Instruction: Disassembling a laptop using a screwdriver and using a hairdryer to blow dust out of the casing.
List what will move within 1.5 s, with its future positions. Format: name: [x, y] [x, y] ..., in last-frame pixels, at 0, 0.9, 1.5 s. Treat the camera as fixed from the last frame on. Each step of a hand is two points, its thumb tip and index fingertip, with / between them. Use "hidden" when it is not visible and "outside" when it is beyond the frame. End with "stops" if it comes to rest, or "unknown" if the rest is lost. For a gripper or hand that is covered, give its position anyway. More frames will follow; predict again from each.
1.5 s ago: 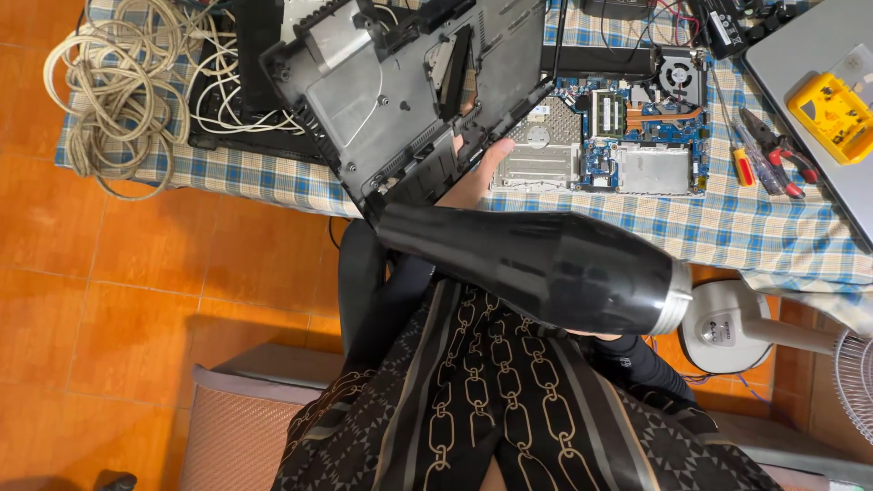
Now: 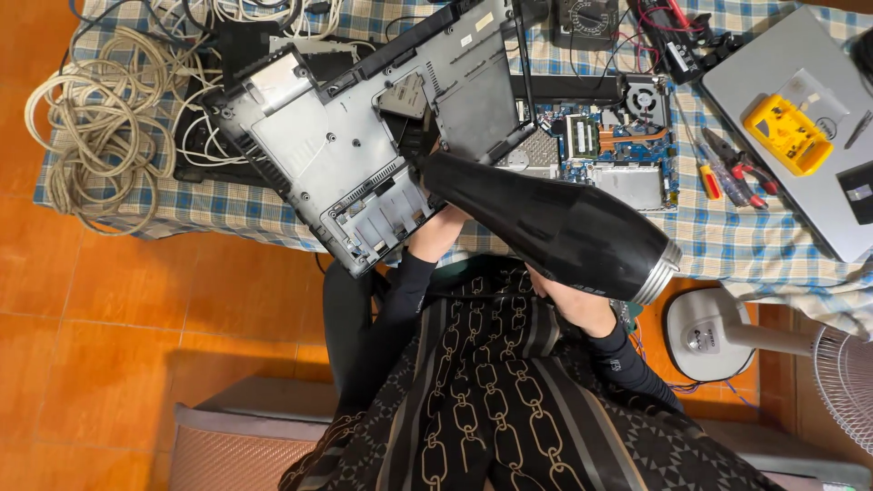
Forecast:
black hairdryer: [562, 229] [567, 212] [531, 236]
laptop bottom casing: [375, 136] [379, 129] [392, 109]
left hand: [464, 210]/[469, 201] [462, 211]/[464, 209] [478, 198]/[485, 174]
right hand: [531, 264]/[528, 256] [533, 260]/[530, 251] [507, 284]/[501, 269]

